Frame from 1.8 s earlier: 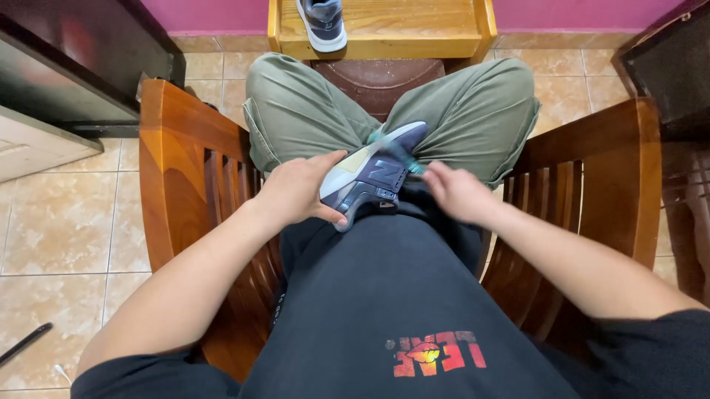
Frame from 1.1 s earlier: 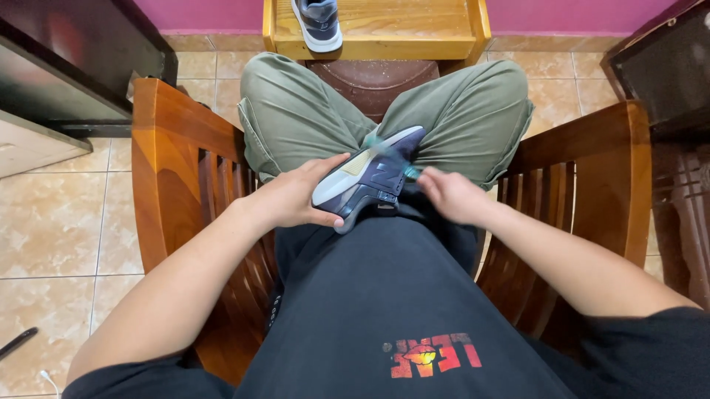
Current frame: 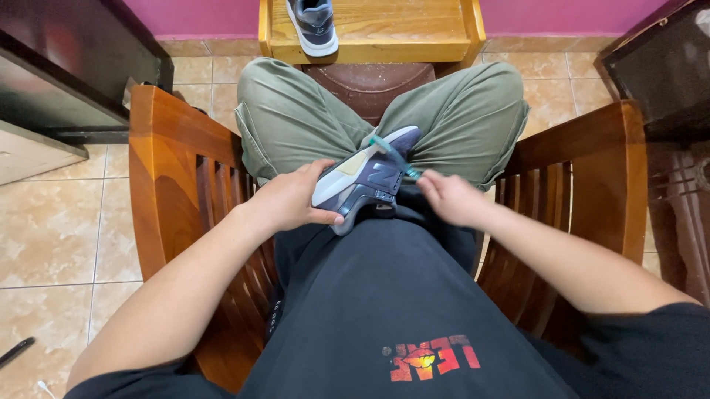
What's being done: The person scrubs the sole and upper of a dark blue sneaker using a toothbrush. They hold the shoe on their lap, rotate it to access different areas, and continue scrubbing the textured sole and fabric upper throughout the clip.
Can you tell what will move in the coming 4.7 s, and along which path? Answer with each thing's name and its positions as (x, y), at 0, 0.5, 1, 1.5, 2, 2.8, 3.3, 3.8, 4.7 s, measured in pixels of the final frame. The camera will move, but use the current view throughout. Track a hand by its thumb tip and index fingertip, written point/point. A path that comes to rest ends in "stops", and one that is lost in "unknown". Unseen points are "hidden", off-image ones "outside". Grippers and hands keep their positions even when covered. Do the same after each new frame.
dark blue sneaker: (365, 178) (366, 177) (367, 176) (365, 176) (365, 177) (370, 173) (376, 172) (383, 164) (377, 144)
teal toothbrush: (401, 161) (381, 191) (404, 163) (382, 188) (381, 195) (399, 157) (406, 159) (440, 152) (442, 132)
left hand: (342, 221)/(329, 164) (339, 221)/(326, 166) (339, 220)/(324, 165) (339, 221)/(326, 166) (342, 222)/(332, 162) (354, 209)/(335, 158) (358, 217)/(354, 157) (368, 220)/(372, 168) (347, 197)/(361, 146)
right hand: (421, 182)/(426, 193) (406, 204)/(416, 213) (424, 179)/(432, 191) (405, 203)/(414, 213) (406, 205)/(414, 213) (422, 177)/(432, 191) (435, 178)/(433, 191) (467, 173)/(471, 193) (465, 153)/(471, 170)

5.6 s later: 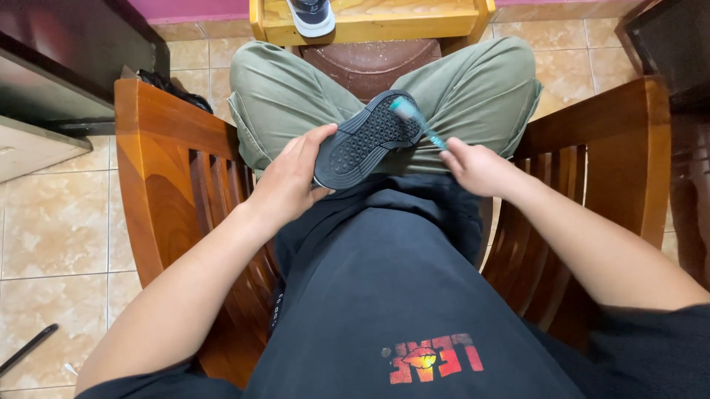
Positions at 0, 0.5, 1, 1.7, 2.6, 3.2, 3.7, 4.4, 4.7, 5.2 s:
teal toothbrush: (424, 127) (385, 168) (393, 157) (394, 152) (375, 185) (375, 198) (384, 168) (413, 138) (398, 155) (413, 141)
left hand: (330, 191)/(335, 125) (332, 196)/(334, 124) (341, 197)/(339, 128) (345, 206)/(343, 138) (341, 206)/(338, 139) (341, 207)/(338, 140) (342, 205)/(338, 140) (338, 206)/(340, 141) stops
right hand: (441, 158)/(451, 164) (409, 196)/(420, 198) (415, 181)/(427, 184) (414, 180)/(426, 183) (407, 202)/(411, 195) (407, 212)/(414, 205) (412, 191)/(422, 185) (433, 168)/(440, 170) (422, 180)/(431, 181) (428, 173)/(437, 179)

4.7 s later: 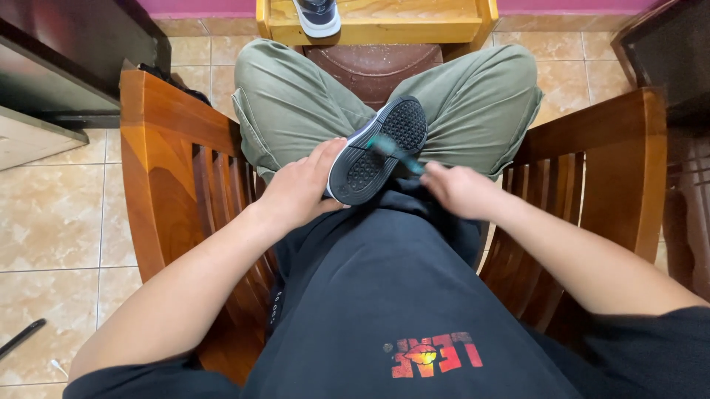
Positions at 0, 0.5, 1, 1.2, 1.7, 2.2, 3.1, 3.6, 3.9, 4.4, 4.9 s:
teal toothbrush: (402, 157) (417, 144) (424, 139) stops
right hand: (424, 183)/(433, 184) (430, 176)/(439, 182) (436, 173)/(446, 182) (434, 175)/(442, 183) (436, 176)/(441, 183) (434, 179)/(440, 182) stops

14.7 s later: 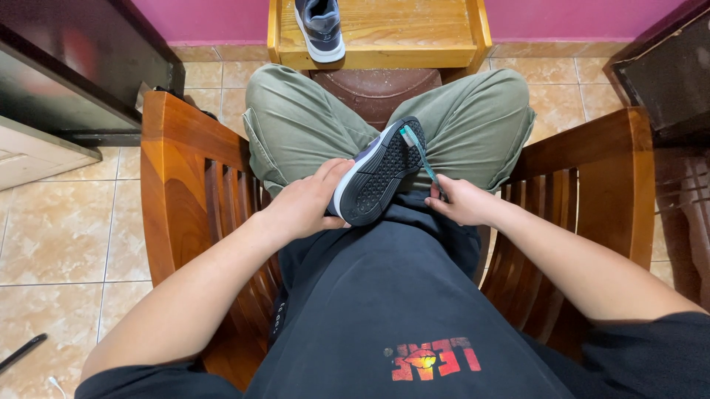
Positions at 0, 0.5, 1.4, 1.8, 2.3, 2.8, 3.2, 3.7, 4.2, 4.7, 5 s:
teal toothbrush: (424, 157) (424, 158) (424, 157) (423, 158) (423, 157) (423, 156) (423, 157) (424, 157) (427, 148) (405, 169) (406, 163)
right hand: (431, 199)/(438, 198) (431, 199)/(438, 198) (431, 199)/(438, 198) (431, 199)/(438, 198) (430, 200)/(438, 198) (431, 199)/(437, 198) (431, 200)/(437, 198) (425, 192)/(440, 197) (440, 169)/(445, 185) (426, 189)/(425, 199) (423, 183)/(422, 195)

